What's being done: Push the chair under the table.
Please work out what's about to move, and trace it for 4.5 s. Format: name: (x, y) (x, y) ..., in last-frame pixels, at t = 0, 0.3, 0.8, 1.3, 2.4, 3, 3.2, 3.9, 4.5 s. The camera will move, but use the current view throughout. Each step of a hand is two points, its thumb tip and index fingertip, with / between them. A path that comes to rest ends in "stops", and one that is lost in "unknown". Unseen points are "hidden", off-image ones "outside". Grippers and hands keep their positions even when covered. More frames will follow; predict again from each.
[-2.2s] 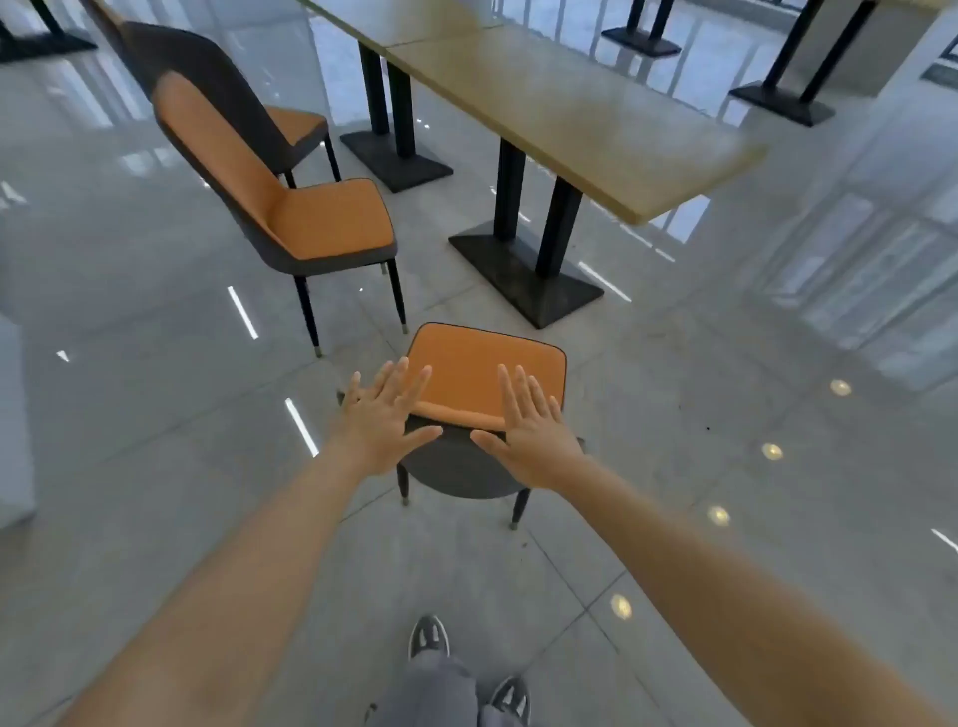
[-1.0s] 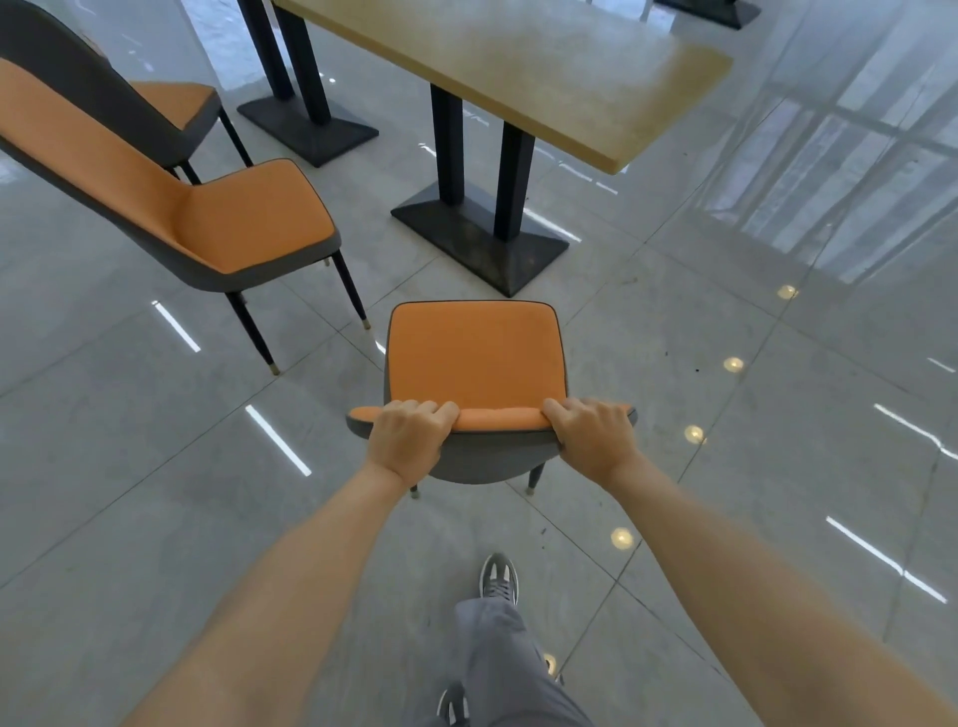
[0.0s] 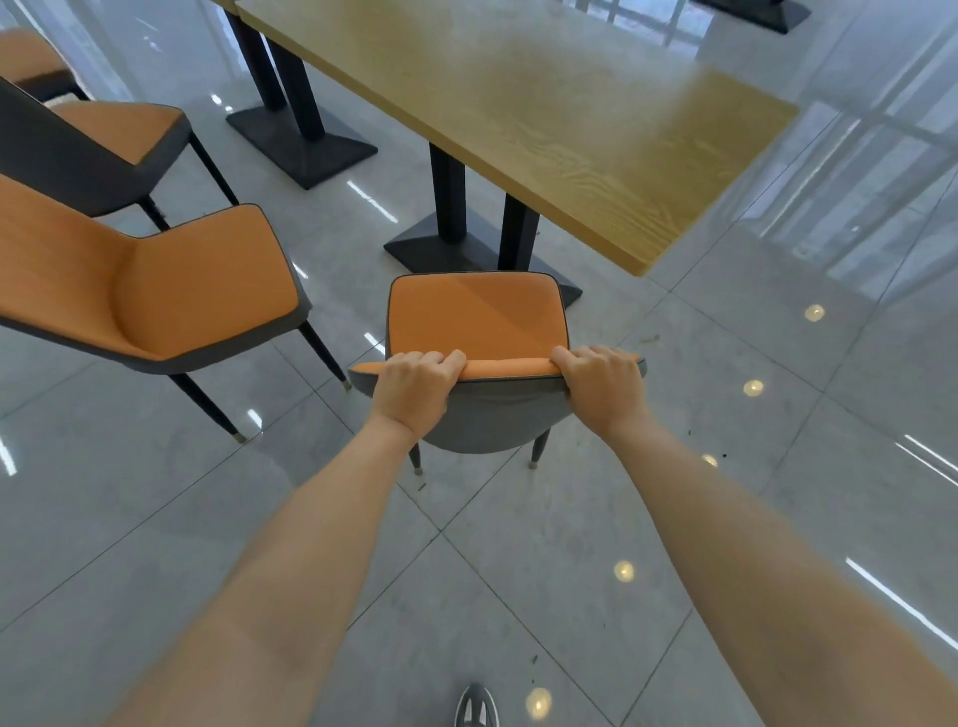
orange and grey chair: (142, 292) (142, 292) (142, 292) (142, 292) (142, 292) (142, 292) (142, 292) (158, 270) (243, 224)
left hand: (422, 395)/(437, 385) (446, 368)/(447, 359) (339, 326)/(319, 255) outside outside outside outside outside (27, 95)/(44, 104)
right hand: (580, 387)/(574, 385) (573, 352)/(570, 350) (422, 328)/(458, 255) outside outside outside outside outside (48, 152)/(58, 150)

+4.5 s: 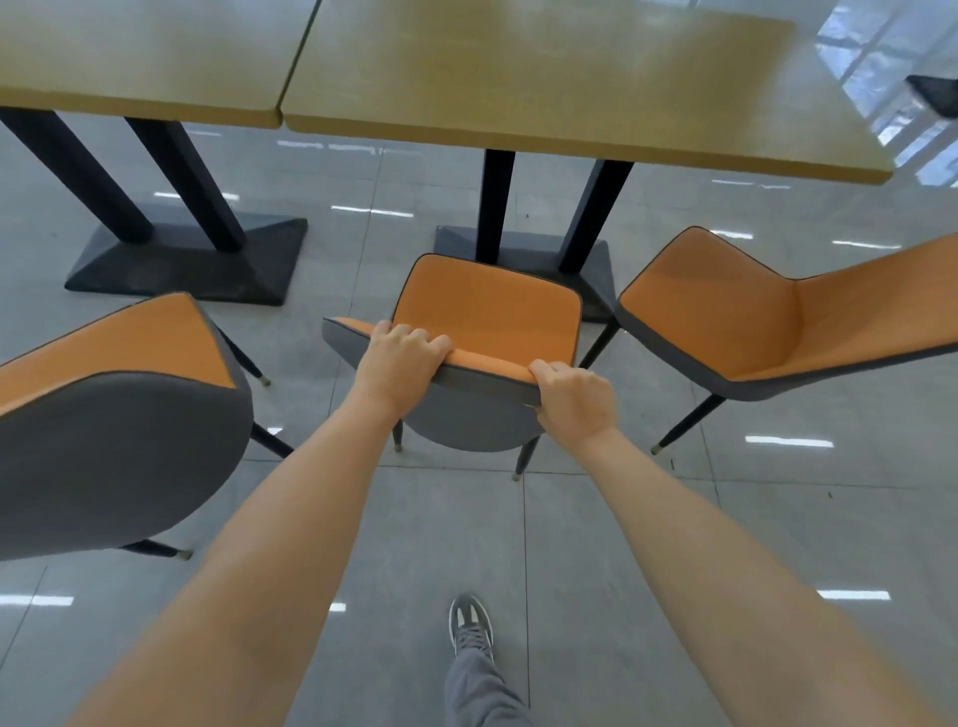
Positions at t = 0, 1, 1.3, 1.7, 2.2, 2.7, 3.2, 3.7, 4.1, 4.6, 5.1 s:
orange and grey chair: (476, 357) (484, 302) (494, 291) stops
orange and grey chair: (120, 435) (120, 435) (120, 435) (120, 435) (120, 435) (107, 432) (115, 408) (163, 364) (186, 309) (199, 299) (180, 273)
left hand: (422, 348)/(432, 347) (463, 280)/(466, 232) (389, 222)/(363, 153) outside outside outside outside outside outside (25, 264)/(17, 240) outside
right hand: (550, 388)/(541, 380) (522, 300)/(549, 245) (460, 223)/(480, 163) (131, 243)/(127, 130) outside (20, 467)/outside (5, 389)/(28, 362) (125, 301)/(134, 293) (145, 228)/(149, 219) (141, 219)/(139, 189) outside

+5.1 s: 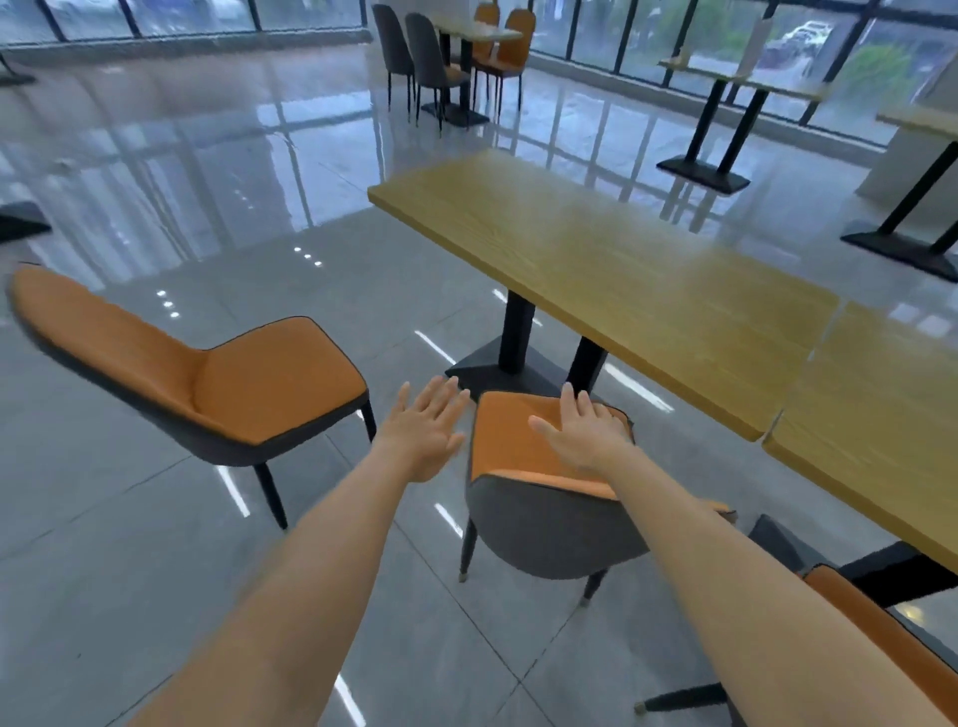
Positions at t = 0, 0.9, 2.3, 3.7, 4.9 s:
orange and grey chair: (225, 387) (225, 387) (182, 358) (299, 272) (279, 247)
left hand: (462, 424)/(463, 380) (25, 219)/(9, 169) (44, 302)/(75, 294) (250, 228)/(266, 230) (249, 199)/(275, 182)
right hand: (531, 414)/(565, 381) (62, 208)/(97, 164) (30, 338)/(73, 312) (255, 263)/(253, 251) (254, 215)/(287, 206)

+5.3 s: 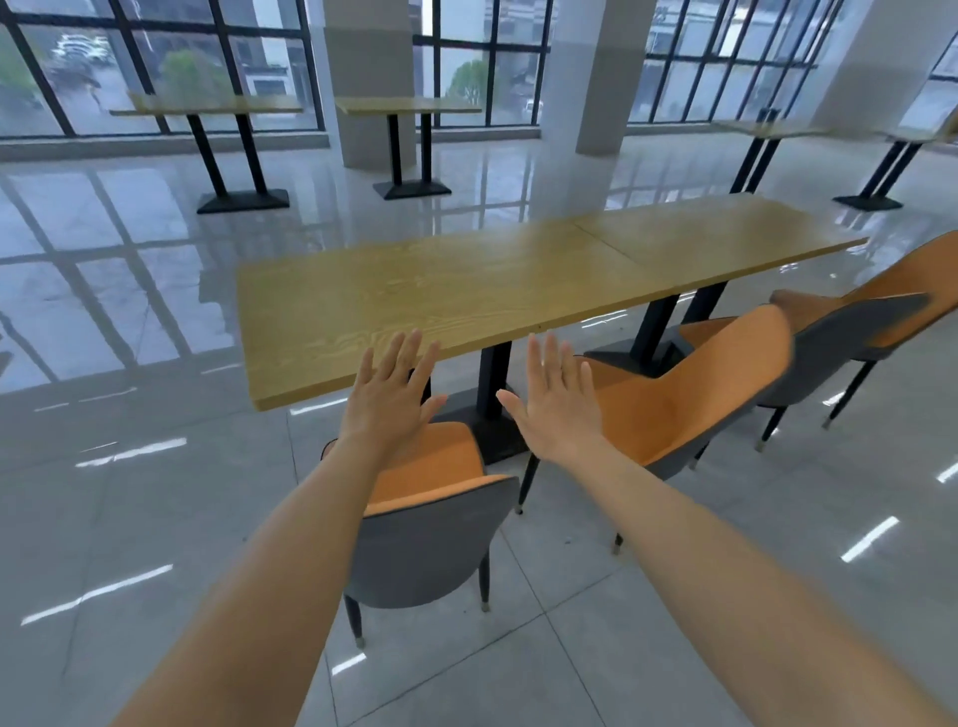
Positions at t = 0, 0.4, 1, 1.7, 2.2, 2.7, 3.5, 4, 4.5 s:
left hand: (442, 386)/(432, 332) (518, 315)/(510, 253) (675, 306)/(679, 245) outside outside outside outside outside outside
right hand: (501, 388)/(534, 333) (588, 331)/(640, 267) (739, 314)/(804, 260) outside outside outside outside outside outside

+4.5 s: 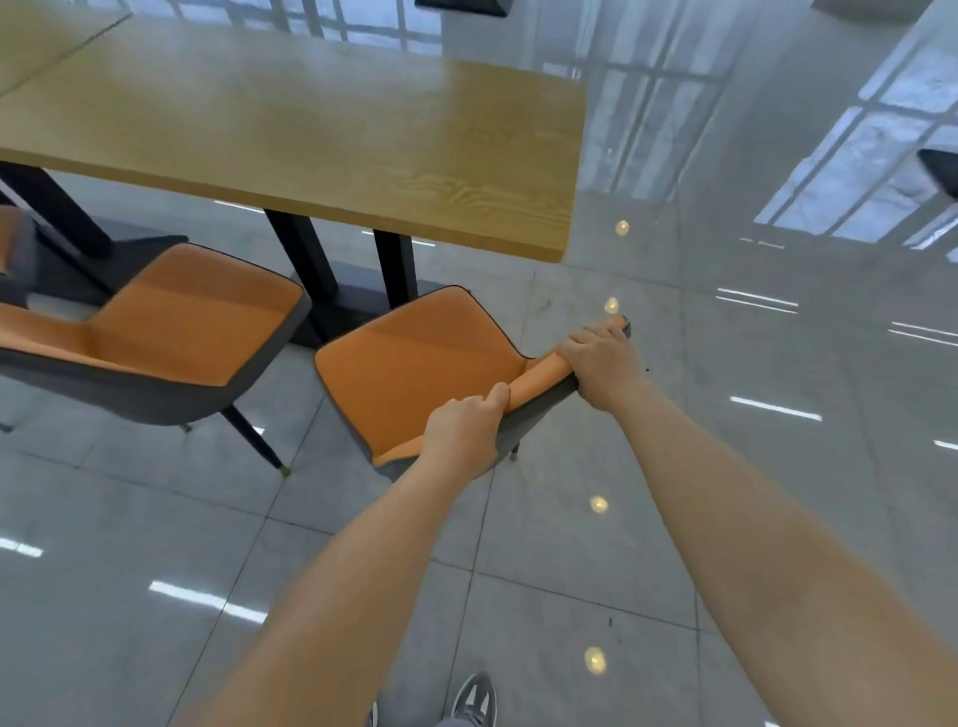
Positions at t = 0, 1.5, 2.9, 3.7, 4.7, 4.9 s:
orange and grey chair: (457, 387) (401, 390) (403, 340) stops
orange and grey chair: (157, 342) (157, 342) (157, 342) (161, 341) (184, 343) (184, 343)
left hand: (482, 420)/(497, 388) (238, 393)/(279, 368) outside outside outside outside
right hand: (579, 366)/(559, 350) (334, 425)/(348, 401) outside outside outside outside

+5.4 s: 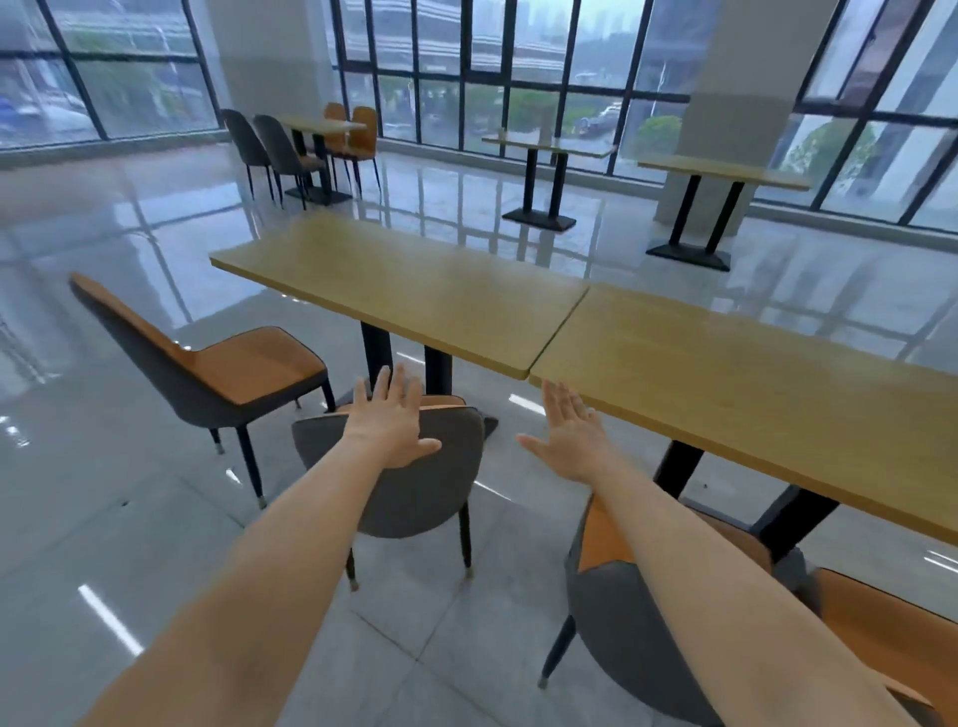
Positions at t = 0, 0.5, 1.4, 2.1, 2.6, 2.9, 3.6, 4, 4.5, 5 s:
orange and grey chair: (407, 465) (407, 465) (382, 445) (357, 430) (357, 432) (357, 433) (361, 433) (358, 435) (344, 443) (344, 443)
left hand: (439, 433)/(415, 365) (352, 447)/(348, 394) (340, 429)/(357, 434) (274, 389)/(297, 398) (276, 390)/(285, 384) (274, 387)/(284, 388) (271, 387)/(288, 389) (262, 388)/(280, 385) (237, 347)/(250, 318) (84, 254)/(83, 220)
right hand: (517, 431)/(546, 374) (404, 432)/(425, 379) (414, 432)/(426, 425) (328, 421)/(334, 414) (329, 422)/(350, 407) (331, 421)/(345, 412) (325, 414)/(339, 410) (313, 417)/(329, 410) (279, 345)/(313, 321) (134, 250)/(165, 218)

